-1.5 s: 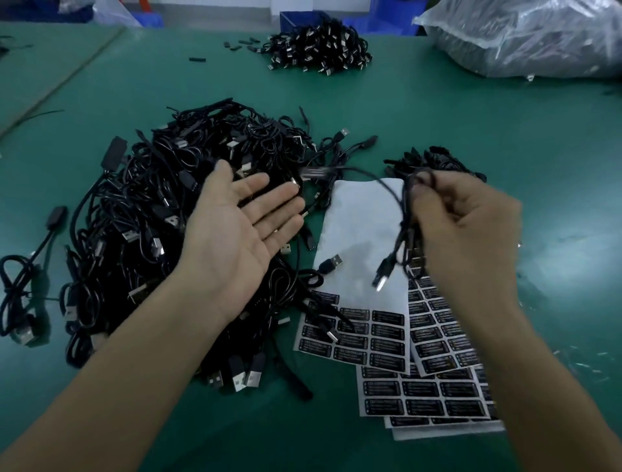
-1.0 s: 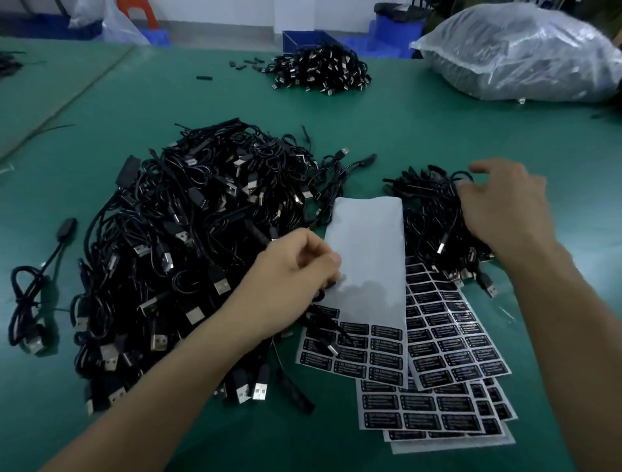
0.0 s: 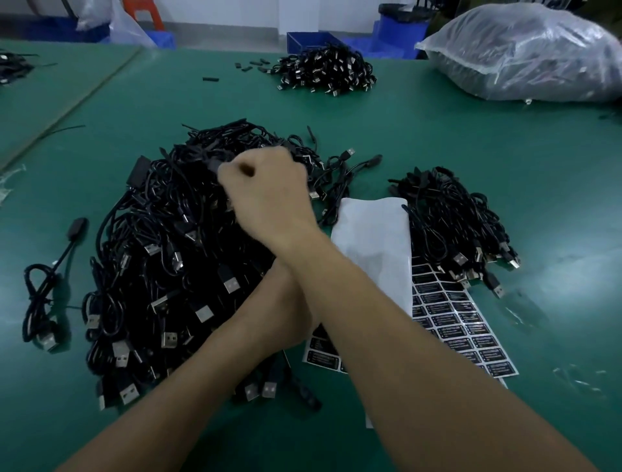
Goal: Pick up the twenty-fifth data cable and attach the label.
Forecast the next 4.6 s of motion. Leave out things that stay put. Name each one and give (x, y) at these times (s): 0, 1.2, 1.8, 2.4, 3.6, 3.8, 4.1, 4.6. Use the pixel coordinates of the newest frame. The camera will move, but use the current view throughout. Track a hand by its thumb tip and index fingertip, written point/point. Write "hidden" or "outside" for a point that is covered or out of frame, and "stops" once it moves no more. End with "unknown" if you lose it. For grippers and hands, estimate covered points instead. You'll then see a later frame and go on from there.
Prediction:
black coiled USB cable: (219, 169) (289, 235) (306, 267) (298, 273) (328, 264) (334, 262) (334, 259) (332, 270)
black coiled USB cable: hidden (253, 207) (280, 201) (279, 145) (227, 196) stops
left hand: (323, 286)/(319, 278) (269, 190)/(281, 212) (308, 205)/(316, 227) (294, 209)/(319, 245) (361, 244)/(343, 265) (367, 261)/(365, 255) (339, 253)/(337, 274) (355, 314)/(333, 289)
right hand: (237, 170)/(243, 204) (375, 283)/(379, 292) (307, 231)/(308, 244) (256, 153)/(276, 175) (363, 254)/(358, 261) (363, 256)/(351, 259) (403, 243)/(410, 263) (374, 294)/(362, 245)

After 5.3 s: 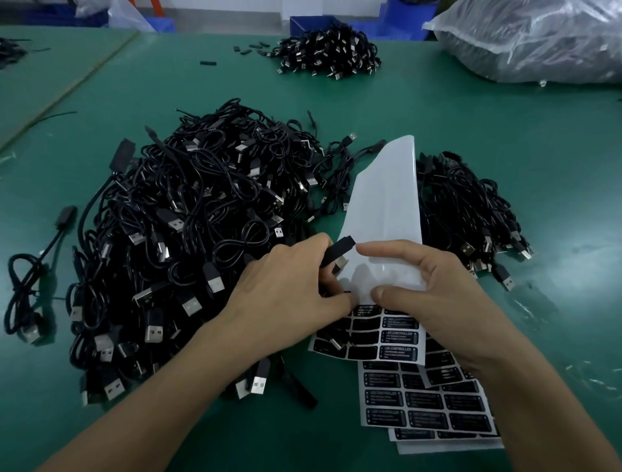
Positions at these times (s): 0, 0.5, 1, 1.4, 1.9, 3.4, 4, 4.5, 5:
black coiled USB cable: (330, 258) (329, 256) (330, 256) (328, 254) (328, 254) (321, 249) stops
left hand: (357, 295)/(327, 276) (351, 299)/(327, 274) (348, 300)/(327, 275) (349, 303)/(323, 277) (338, 297)/(324, 277) (344, 306)/(313, 275) (347, 307)/(310, 271) (344, 296)/(306, 275) (334, 285)/(303, 271)
right hand: (369, 292)/(354, 251) (369, 294)/(349, 255) (366, 296)/(347, 254) (368, 296)/(350, 254) (368, 295)/(351, 254) (365, 288)/(353, 258) (366, 286)/(353, 258) (366, 287)/(351, 260) (366, 285)/(350, 263)

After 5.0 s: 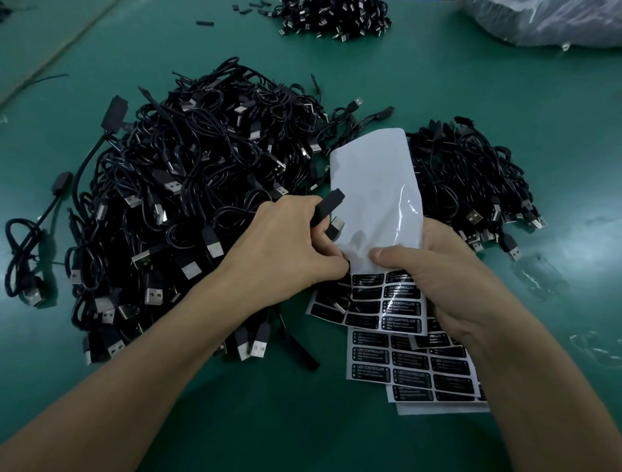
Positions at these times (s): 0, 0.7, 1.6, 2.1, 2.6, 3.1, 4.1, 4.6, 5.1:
black coiled USB cable: (323, 213) (325, 213) (299, 188) (315, 181) (354, 220) (357, 229) stops
small black printed label: hidden (336, 277) (346, 233) (374, 207) (373, 203) (372, 208) (367, 212) stops
left hand: (337, 253)/(305, 237) (333, 248)/(309, 237) (342, 234)/(301, 208) (313, 194)/(314, 224) (361, 225)/(354, 221) (358, 244)/(363, 229) (362, 243)/(362, 217) (364, 245)/(364, 220) (366, 246)/(364, 221)
right hand: (369, 254)/(354, 231) (366, 258)/(353, 238) (349, 246)/(356, 236) (375, 212)/(379, 216) (380, 212)/(378, 212) (382, 213)/(373, 212) (367, 215)/(366, 218) stops

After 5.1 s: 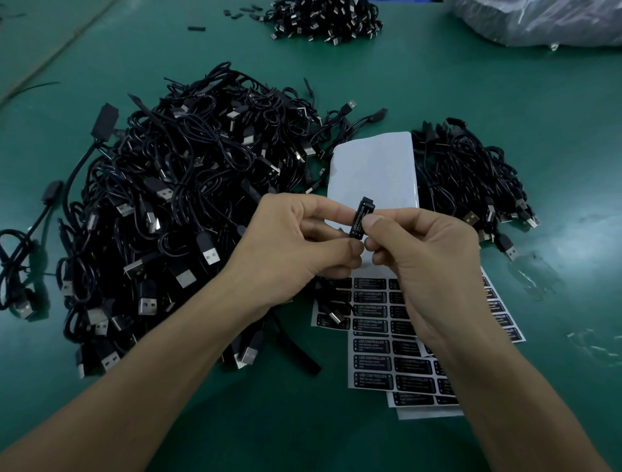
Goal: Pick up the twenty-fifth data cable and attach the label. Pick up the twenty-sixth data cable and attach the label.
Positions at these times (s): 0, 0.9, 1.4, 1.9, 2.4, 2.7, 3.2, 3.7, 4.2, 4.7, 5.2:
black coiled USB cable: (356, 233) (358, 232) (358, 226) (360, 223) (362, 219) (358, 221) (331, 213) (313, 227) (483, 139) (440, 160) (415, 157)
small black printed label: (363, 215) (363, 215) (364, 212) (364, 211) (367, 209) (353, 204) (330, 195) (271, 152) (420, 76) hidden hidden
left hand: (362, 250)/(359, 224) (363, 246)/(361, 226) (361, 240)/(362, 230) (359, 241)/(362, 235) (355, 242)/(356, 238) (366, 231)/(355, 243) (340, 209)/(337, 213) (255, 113)/(287, 148) (290, 166)/(301, 189) (328, 209)/(327, 222) (329, 208)/(325, 220)
right hand: (365, 218)/(364, 225) (362, 220)/(364, 225) (363, 222)/(364, 229) (358, 223)/(363, 227) (353, 215)/(358, 221) (366, 205)/(357, 234) (342, 218)/(333, 235) (310, 245)/(304, 245) (482, 102)/(460, 117) (443, 89)/(447, 124) (405, 150)/(416, 151)

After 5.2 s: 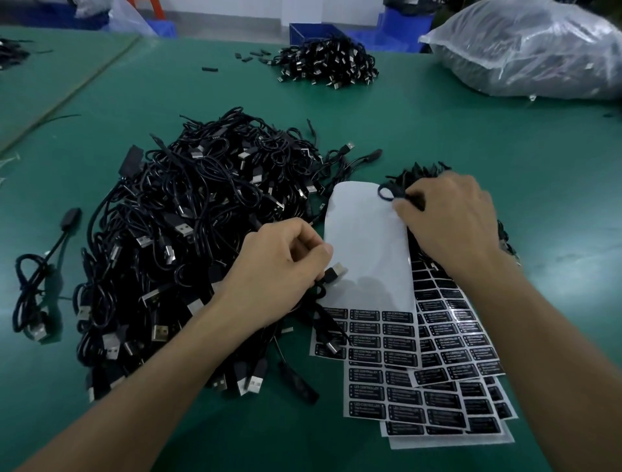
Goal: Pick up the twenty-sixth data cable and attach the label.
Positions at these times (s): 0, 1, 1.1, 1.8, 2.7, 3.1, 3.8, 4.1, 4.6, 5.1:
white backing sheet with black labels: (367, 272) (367, 272) (367, 272) (367, 272) (367, 272) (380, 266) (371, 266) (371, 269) stops
black coiled USB cable: hidden (306, 193) (324, 219) (306, 254) (341, 250) (347, 255) (344, 255) (343, 255) (318, 237) (309, 232)
small black printed label: (398, 317) (398, 317) (398, 317) (398, 317) (398, 317) (394, 301) (381, 306) (376, 304) (366, 283) (359, 269)
left hand: (328, 244)/(325, 254) (295, 195)/(300, 180) (316, 224)/(329, 216) (335, 261)/(297, 283) (354, 248)/(356, 264) (396, 296)/(352, 277) (382, 306)/(341, 275) (379, 305)/(341, 277) (347, 276)/(322, 257) (354, 263)/(315, 250)
right hand: (398, 192)/(407, 192) (371, 231)/(361, 232) (388, 221)/(367, 215) (389, 227)/(382, 225) (405, 256)/(404, 251) (409, 299)/(393, 233) (370, 282)/(409, 281) (369, 283)/(407, 284) (400, 284)/(416, 283) (358, 281)/(363, 273)

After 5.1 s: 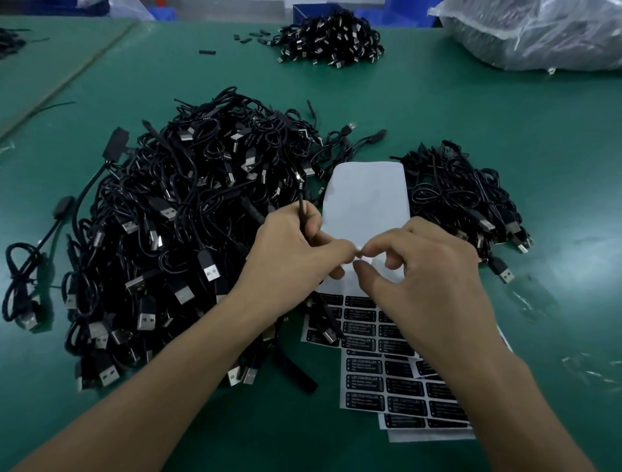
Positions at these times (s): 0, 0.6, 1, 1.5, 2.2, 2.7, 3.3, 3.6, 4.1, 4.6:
black coiled USB cable: (303, 216) (316, 201) (354, 224) (353, 225) (359, 240) (357, 242) (358, 244) (359, 244) (358, 253) (356, 257)
small black printed label: (358, 255) (383, 221) (371, 223) (368, 225) (368, 225) (366, 226) (366, 226) (366, 226) (365, 223) (362, 227)
left hand: (352, 248)/(310, 235) (327, 206)/(342, 240) (351, 225)/(351, 265) (349, 224)/(354, 246) (359, 249)/(360, 245) (360, 257)/(360, 246) (361, 258)/(358, 248) (361, 260)/(358, 250) (354, 244)/(356, 249) (352, 249)/(355, 253)
right hand: (356, 267)/(362, 258) (381, 233)/(385, 233) (384, 236)/(371, 232) (383, 236)/(368, 229) (377, 232)/(366, 231) (368, 229)/(365, 230) (366, 228)/(367, 235) (366, 229)/(366, 237) (364, 231)/(364, 238) (357, 238)/(363, 241)

